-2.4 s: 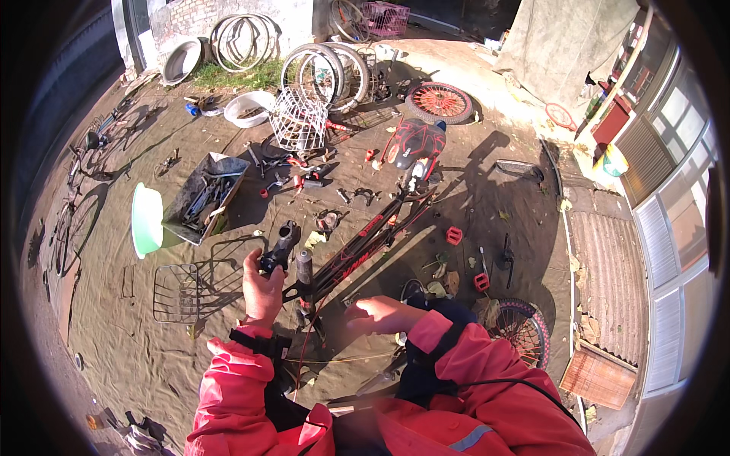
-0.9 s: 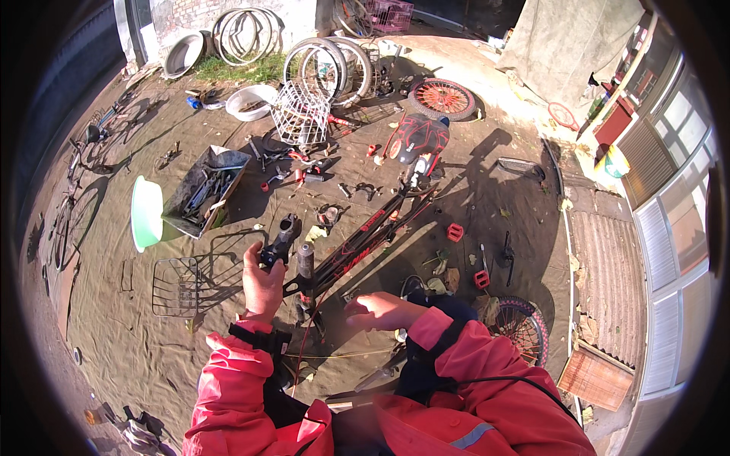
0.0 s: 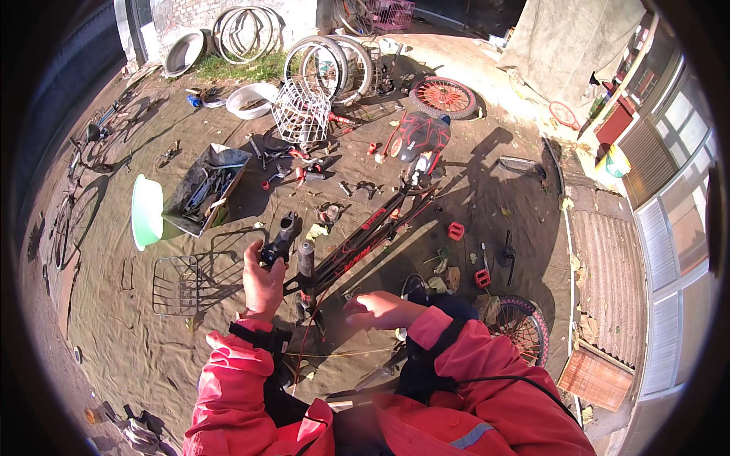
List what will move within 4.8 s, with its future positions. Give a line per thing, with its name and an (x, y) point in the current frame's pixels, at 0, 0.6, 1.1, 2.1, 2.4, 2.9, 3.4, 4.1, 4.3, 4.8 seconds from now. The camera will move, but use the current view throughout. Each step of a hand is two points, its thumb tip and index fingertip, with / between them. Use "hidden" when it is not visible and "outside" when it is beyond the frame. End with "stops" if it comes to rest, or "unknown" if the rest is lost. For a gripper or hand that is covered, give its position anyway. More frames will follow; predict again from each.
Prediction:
black handlebar stem: (283, 238) (284, 238) (283, 239) (269, 240) (261, 264) (267, 299) (254, 290) stops
black and red bicycle frame: (365, 237) (365, 237) (365, 237) (366, 226) (357, 232) (352, 230) (353, 230) (383, 213) (384, 214) (371, 227)
left hand: (279, 260)/(262, 242) (279, 260)/(262, 242) (280, 260)/(263, 243) (262, 251)/(249, 240) (255, 272)/(243, 260) (259, 300)/(253, 292) (272, 310)/(257, 286) (339, 326)/(318, 291) (347, 324)/(329, 292) (320, 319)/(306, 288)
right hand: (348, 321)/(347, 310) (346, 321)/(346, 308) (337, 303)/(339, 277) (311, 290)/(309, 272) (315, 301)/(308, 277) (318, 305)/(309, 282) (314, 300)/(306, 275) (335, 275)/(336, 264) (344, 272)/(343, 260) (327, 289)/(321, 264)

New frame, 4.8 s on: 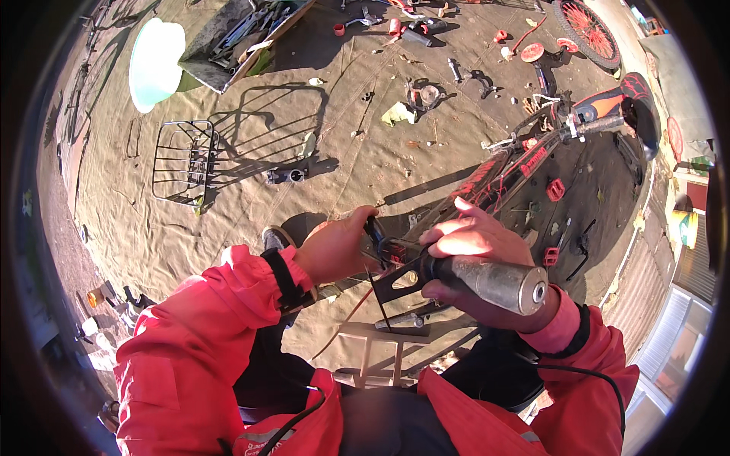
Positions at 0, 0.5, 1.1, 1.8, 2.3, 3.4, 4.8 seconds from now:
black and red bicycle frame: (508, 177) (486, 161) (489, 164) (509, 160) (501, 156) (495, 196) (492, 184)
long red ribbed spacer: (395, 27) (395, 27) (395, 27) (395, 27) (395, 27) (395, 27) (372, 59)
left hand: (376, 269)/(369, 213) (347, 252)/(342, 194) (203, 283)/(199, 235) (205, 171)/(205, 131) (243, 52)/(250, 47) (351, 39)/(352, 36) (359, 67)/(368, 57)
right hand: (425, 294)/(434, 254) (387, 266)/(392, 223) (396, 263)/(414, 240) (363, 266)/(378, 239) (362, 285)/(390, 257) (358, 331)/(388, 328) (355, 312)/(383, 302)

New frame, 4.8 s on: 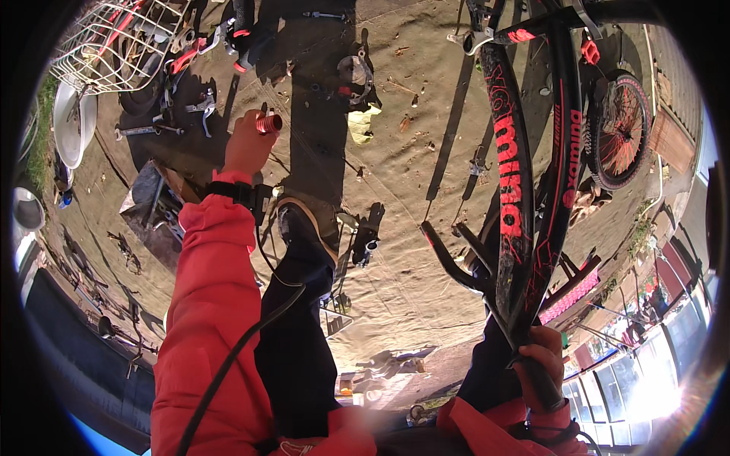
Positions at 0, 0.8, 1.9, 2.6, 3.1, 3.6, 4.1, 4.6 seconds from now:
black and red bicycle frame: (536, 160) (545, 178) (552, 206) (531, 274) (520, 301) (536, 316) (565, 291) (580, 273)
long red ribbed spacer: (268, 124) (418, 454) (463, 438) (413, 396) (381, 396) (396, 405) (455, 422) (487, 390)
short red ribbed spacer: hidden hidden (471, 442) (429, 397) (397, 386) (409, 390) (458, 397) hidden
left hand: (270, 133)/(259, 115) (392, 431)/(382, 409) (461, 435)/(462, 409) (411, 396)/(405, 364) (376, 391)/(366, 369) (389, 396)/(373, 375) (443, 405)/(425, 393) (490, 364)/(464, 364)
right hand: (511, 366)/(522, 350) (498, 335)/(499, 328) (503, 326)/(505, 315) (491, 334)/(484, 332) (487, 329)/(481, 325) (483, 337)/(484, 328) (479, 327)/(478, 312) (473, 329)/(473, 307)

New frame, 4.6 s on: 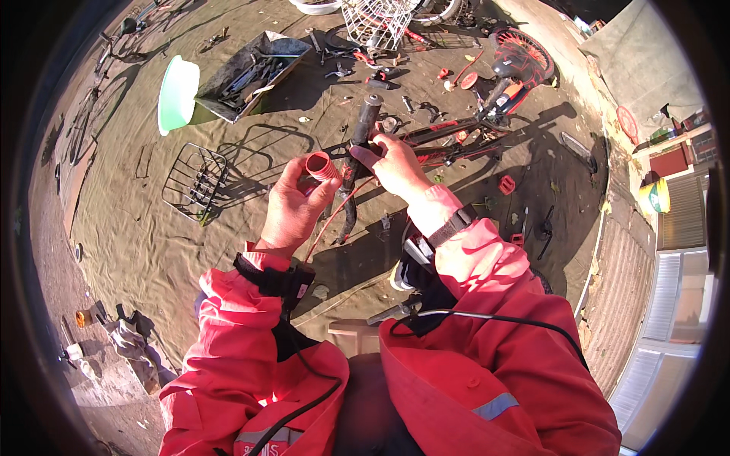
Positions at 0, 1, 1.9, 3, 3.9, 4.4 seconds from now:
black and red bicycle frame: (439, 137) (436, 134) (435, 134) (435, 137) (405, 147) (404, 147)
long red ribbed spacer: (323, 170) (349, 183) (351, 183) (353, 189) (421, 104) (409, 94)
left hand: (334, 183)/(323, 160) (355, 193)/(340, 167) (359, 195)/(342, 165) (335, 177)/(311, 142) stops
right hand: (354, 151)/(361, 152) (352, 159)/(354, 155) (356, 176)/(354, 149) (355, 177)/(353, 148) (446, 95)/(433, 89) (432, 85)/(423, 75)

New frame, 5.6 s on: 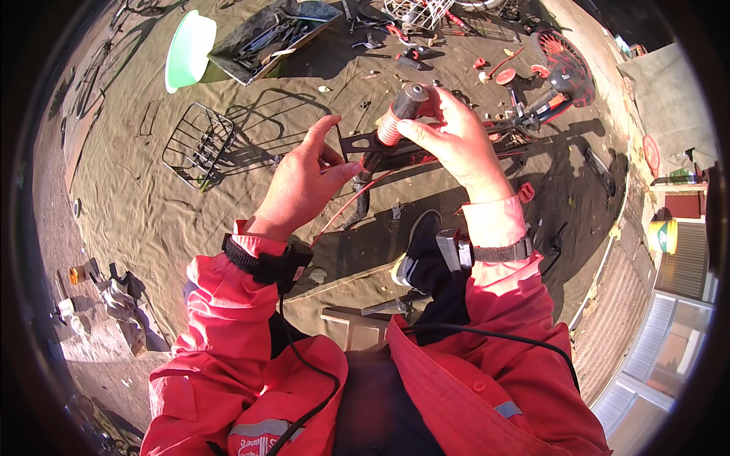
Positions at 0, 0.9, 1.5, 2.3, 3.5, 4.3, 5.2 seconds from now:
black and red bicycle frame: (428, 153) (437, 151) (443, 149) (470, 141) (474, 138) (427, 148) (418, 149)
short red ribbed spacer: hidden hidden hidden (325, 78) (394, 102) (412, 94) (412, 92)
left hand: (356, 170)/(334, 120) (357, 170)/(335, 120) (355, 169)/(336, 119) (334, 86)/(343, 65) (358, 155)/(333, 102) (366, 151)/(346, 111) (360, 150)/(345, 111)
right hand: (399, 125)/(393, 105) (395, 132)/(390, 124) (390, 129)/(390, 122) (386, 130)/(383, 110) (384, 130)/(383, 114) (409, 117)/(405, 98) (403, 111)/(404, 94)

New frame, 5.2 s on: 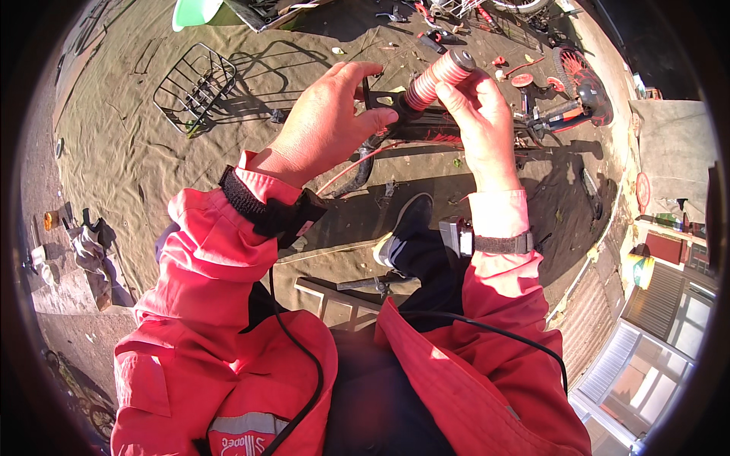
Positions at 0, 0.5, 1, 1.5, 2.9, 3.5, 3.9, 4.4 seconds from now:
black and red bicycle frame: (445, 128) (445, 128) (447, 127) (448, 128) (495, 126) (498, 128) stops
short red ribbed spacer: (451, 68) (451, 70) (450, 71) (465, 60) (409, 106) (396, 104) stops
left hand: (383, 115)/(374, 71) (384, 114)/(375, 70) (384, 114)/(374, 70) (389, 116)/(374, 72) (411, 133)/(384, 97) (390, 121)/(381, 93) (394, 120)/(383, 94) (393, 120)/(383, 87)
right hand: (440, 85)/(442, 69) (440, 87)/(439, 68) (439, 88)/(439, 69) (452, 75)/(452, 60) (414, 132)/(428, 98) (417, 126)/(433, 108) (423, 103)/(437, 95) (422, 103)/(435, 92)

